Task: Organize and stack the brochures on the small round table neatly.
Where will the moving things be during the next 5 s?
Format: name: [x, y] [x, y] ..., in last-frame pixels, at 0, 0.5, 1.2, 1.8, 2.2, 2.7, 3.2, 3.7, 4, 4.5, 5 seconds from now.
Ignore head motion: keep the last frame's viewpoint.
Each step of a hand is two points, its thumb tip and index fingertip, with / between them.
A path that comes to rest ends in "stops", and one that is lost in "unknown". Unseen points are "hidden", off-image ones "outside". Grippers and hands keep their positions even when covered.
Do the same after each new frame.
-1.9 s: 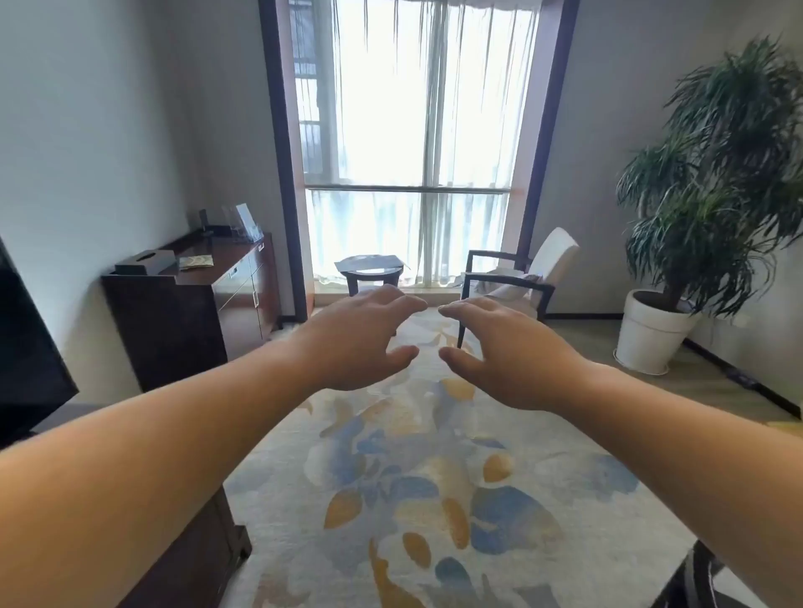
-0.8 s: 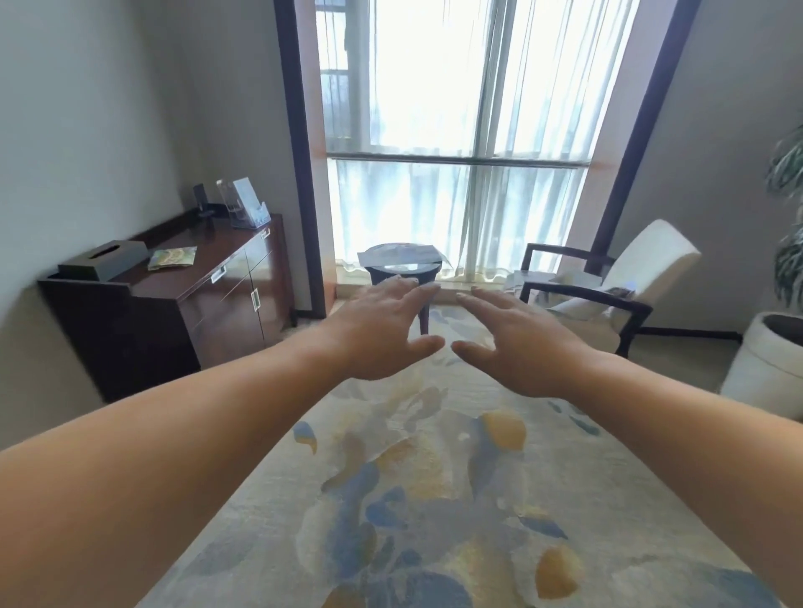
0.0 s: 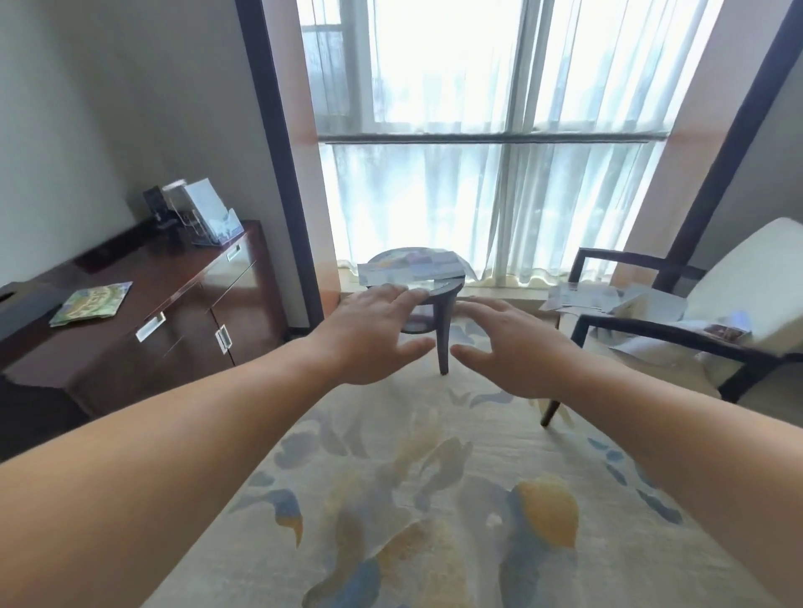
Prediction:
landscape photo brochure: [414, 270] [414, 270] [414, 270] [414, 270] [414, 270] [414, 270] [414, 270] [416, 266] [425, 254] [430, 254] [426, 246]
left hand: [434, 336]/[429, 286] [403, 246]/[401, 223] [425, 204]/[422, 192] [432, 204]/[431, 197] [437, 205]/[435, 202] [447, 221]/[443, 220] [446, 255]/[445, 254] [446, 265]/[445, 263] [451, 247]/[447, 252] [428, 242]/[431, 243] [420, 229]/[414, 235]
right hand: [446, 345]/[450, 296] [411, 252]/[417, 232] [434, 200]/[437, 190] [439, 200]/[442, 195] [444, 204]/[449, 203] [453, 223]/[455, 224] [450, 256]/[460, 253] [456, 267]/[461, 270] [458, 251]/[457, 254] [437, 241]/[442, 247] [433, 243]/[429, 241]

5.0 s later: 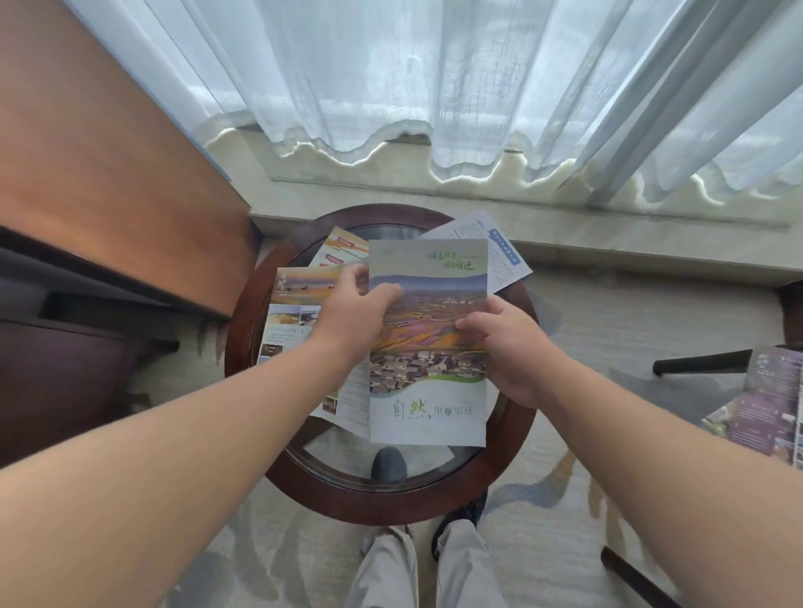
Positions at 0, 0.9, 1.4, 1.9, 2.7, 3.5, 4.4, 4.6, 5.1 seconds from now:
landscape photo brochure: [424, 343] [367, 345] [375, 325] [442, 363] [490, 404] [465, 393] stops
red fire safety brochure: [341, 251] [341, 251] [341, 251] [341, 251] [366, 325] [329, 332] stops
left hand: [399, 280]/[381, 264] [338, 265]/[341, 257] [331, 254]/[310, 221] [413, 317]/[424, 293] [414, 383]/[402, 333] [492, 367]/[479, 319] [483, 435]/[461, 372] stops
right hand: [455, 326]/[441, 305] [400, 324]/[365, 303] [421, 301]/[399, 272] [474, 335]/[473, 321] [525, 385]/[526, 383] [488, 404]/[492, 325] [471, 422]/[479, 331] [470, 424]/[480, 340] [470, 429]/[481, 344]

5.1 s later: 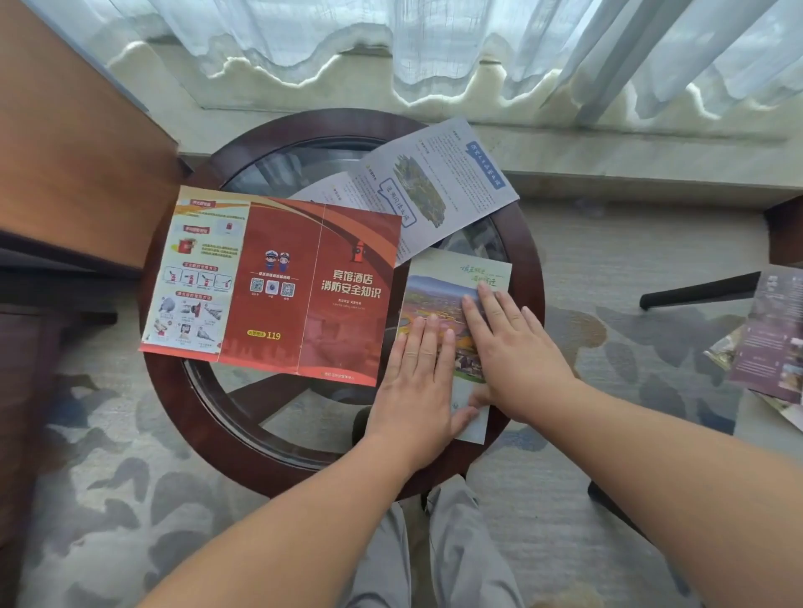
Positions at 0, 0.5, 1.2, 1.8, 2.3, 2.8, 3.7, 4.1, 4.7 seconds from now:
red fire safety brochure: [272, 286] [276, 291] [350, 273] [421, 322] [455, 345] [462, 348] [462, 348] [452, 345] [367, 340]
left hand: [477, 395]/[449, 323] [339, 347]/[300, 295] [328, 256]/[345, 251] [387, 298]/[393, 278] [423, 319]/[417, 300] [492, 311]/[475, 257] [441, 386]/[436, 330] [420, 301]/[405, 294] [352, 310]/[358, 316]
right hand: [462, 389]/[470, 287] [351, 289]/[376, 283] [375, 279]/[357, 256] [449, 305]/[445, 280] [471, 337]/[496, 269] [481, 349]/[482, 261] [479, 350]/[486, 263] [475, 353]/[483, 262] [479, 351]/[482, 257]

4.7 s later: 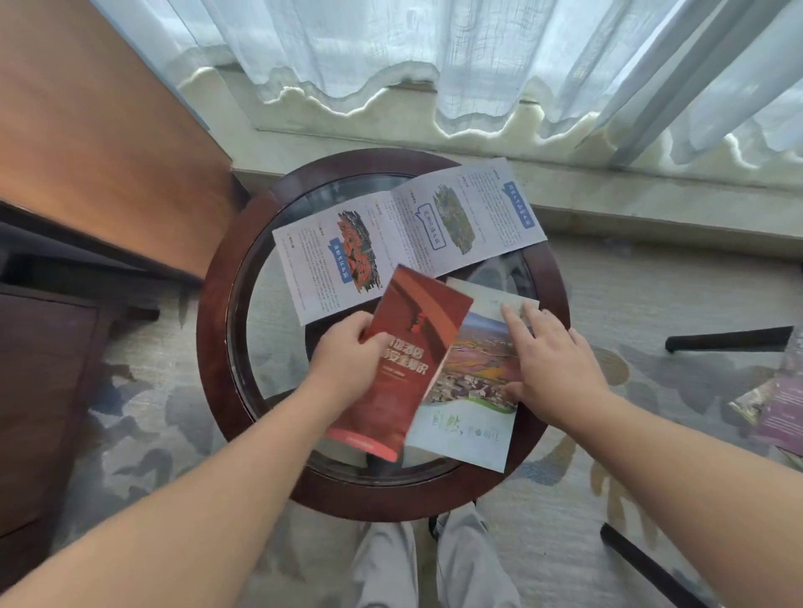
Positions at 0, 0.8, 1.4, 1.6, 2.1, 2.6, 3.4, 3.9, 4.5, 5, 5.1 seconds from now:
red fire safety brochure: [401, 364] [304, 401] stops
blue cartoon-cover brochure with white inside: [409, 238] [409, 238] [416, 218] [420, 236] [406, 252] [439, 246] [400, 269] [371, 256] [376, 249] [362, 251] [363, 246]
left hand: [385, 333]/[391, 339] [336, 333]/[331, 298] [395, 259]/[412, 221] [398, 286]/[421, 249] [374, 295]/[399, 272] [382, 288]/[388, 264] [410, 292]/[380, 240] [419, 229]/[391, 185] [382, 263]/[343, 209] [383, 269]/[348, 216] [382, 259]/[354, 209]
right hand: [499, 381]/[509, 293] [424, 330]/[430, 274] [457, 246]/[504, 213] [466, 234]/[506, 202] [534, 199]/[545, 184] [508, 184]/[510, 184] [430, 302]/[445, 264] [408, 275]/[416, 208] [388, 274]/[413, 196] [380, 268]/[394, 191] [382, 262]/[395, 196]

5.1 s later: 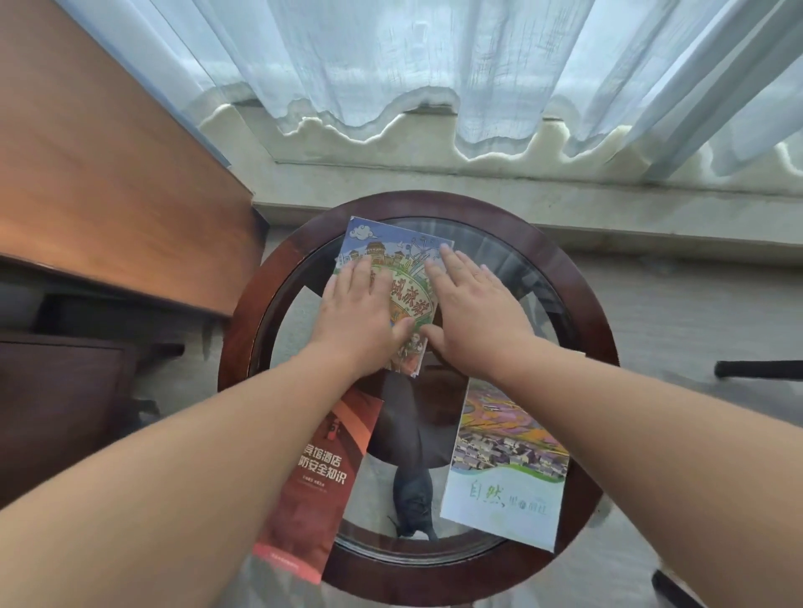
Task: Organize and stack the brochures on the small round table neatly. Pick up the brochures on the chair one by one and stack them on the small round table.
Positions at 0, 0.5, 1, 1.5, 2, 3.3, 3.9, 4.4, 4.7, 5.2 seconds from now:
beige food guide booklet: hidden outside outside outside outside outside outside [773, 602] [555, 521] [526, 441]
left hand: [414, 314]/[383, 259] [594, 372]/[591, 283] outside unknown
right hand: [415, 320]/[428, 248] [681, 421]/[729, 327] unknown

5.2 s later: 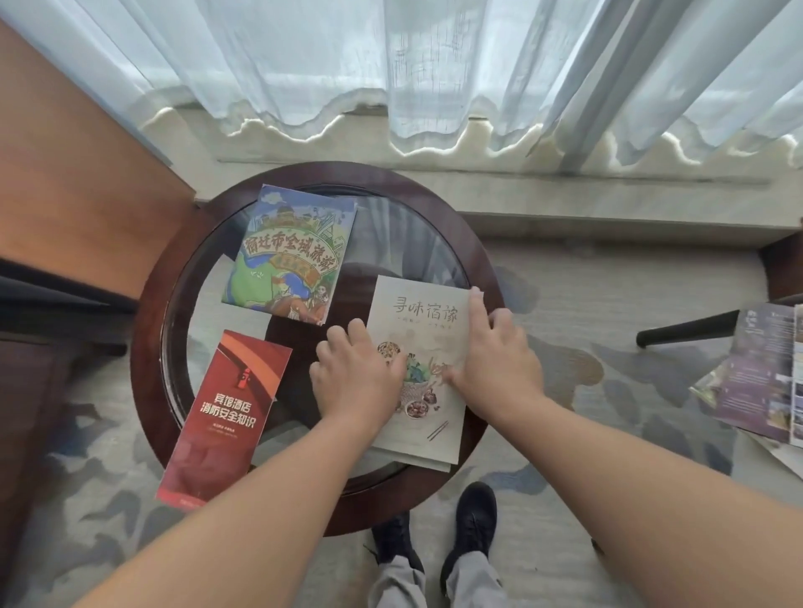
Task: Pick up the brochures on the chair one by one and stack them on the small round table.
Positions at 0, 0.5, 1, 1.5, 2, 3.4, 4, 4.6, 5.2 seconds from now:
pale blue illustrated booklet: outside outside outside outside outside outside outside outside [601, 426]
left hand: [398, 348]/[358, 327] [459, 360]/[432, 308] [445, 418]/[407, 353] [466, 401]/[455, 349] outside outside outside unknown
right hand: [445, 364]/[476, 288] [460, 373]/[466, 293] [449, 403]/[464, 302] [499, 385]/[508, 317] outside outside outside outside outside

